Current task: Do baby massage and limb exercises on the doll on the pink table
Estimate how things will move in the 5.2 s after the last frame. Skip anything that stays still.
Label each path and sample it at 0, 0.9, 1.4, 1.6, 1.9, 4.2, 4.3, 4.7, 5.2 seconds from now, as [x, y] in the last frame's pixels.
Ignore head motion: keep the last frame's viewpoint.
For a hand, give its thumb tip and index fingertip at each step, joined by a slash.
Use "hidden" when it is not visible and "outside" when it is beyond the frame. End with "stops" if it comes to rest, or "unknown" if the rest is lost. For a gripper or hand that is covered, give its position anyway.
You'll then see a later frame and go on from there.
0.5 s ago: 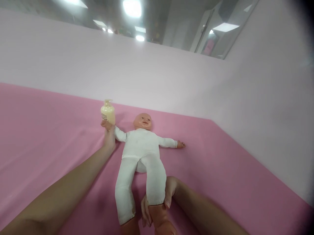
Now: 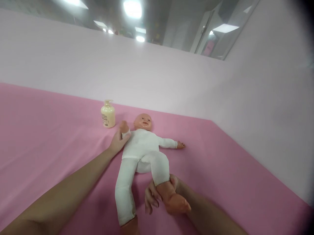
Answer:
left hand: [129, 133]/[127, 126] [132, 136]/[132, 131] [113, 124]/[117, 124] [121, 126]/[118, 125] [127, 130]/[125, 127] [121, 126]/[119, 120] [125, 128]/[124, 123] [134, 137]/[134, 130] [135, 140]/[136, 132]

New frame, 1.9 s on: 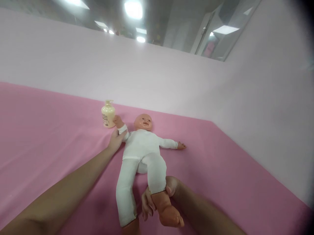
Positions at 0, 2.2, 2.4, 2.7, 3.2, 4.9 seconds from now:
left hand: [127, 130]/[126, 128] [122, 127]/[119, 121] [125, 128]/[124, 123] [135, 137]/[135, 131] [136, 141]/[136, 132] [135, 140]/[135, 135]

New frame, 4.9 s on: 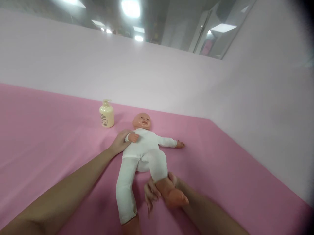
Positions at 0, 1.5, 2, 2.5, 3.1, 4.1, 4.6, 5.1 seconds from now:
left hand: [134, 139]/[134, 134] [124, 128]/[121, 129] [122, 126]/[116, 125] [132, 136]/[133, 129] [134, 144]/[139, 136] unknown

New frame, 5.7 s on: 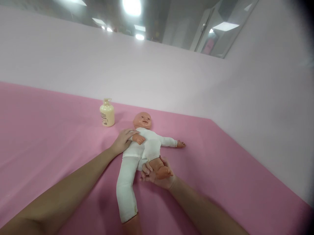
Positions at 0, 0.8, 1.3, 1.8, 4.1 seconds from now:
left hand: [131, 139]/[139, 133] [123, 126]/[119, 124] [126, 129]/[116, 125] [129, 132]/[129, 125] [130, 134]/[131, 128]

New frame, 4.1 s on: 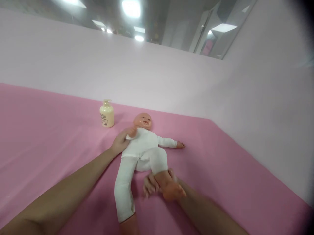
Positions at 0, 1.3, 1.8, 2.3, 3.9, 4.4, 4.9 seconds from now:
left hand: [130, 135]/[131, 129] [126, 130]/[121, 128] [126, 130]/[121, 127] [130, 134]/[133, 129] [126, 131]/[120, 127] [125, 131]/[120, 125] [131, 134]/[130, 128]

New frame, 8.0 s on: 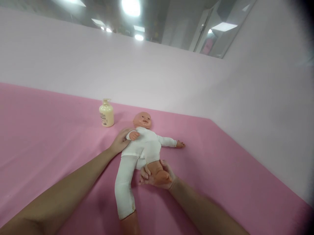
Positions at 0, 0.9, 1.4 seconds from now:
left hand: [133, 137]/[136, 130] [128, 131]/[123, 126] [130, 133]/[133, 128]
right hand: [161, 157]/[151, 174] [156, 205]/[139, 199] unknown

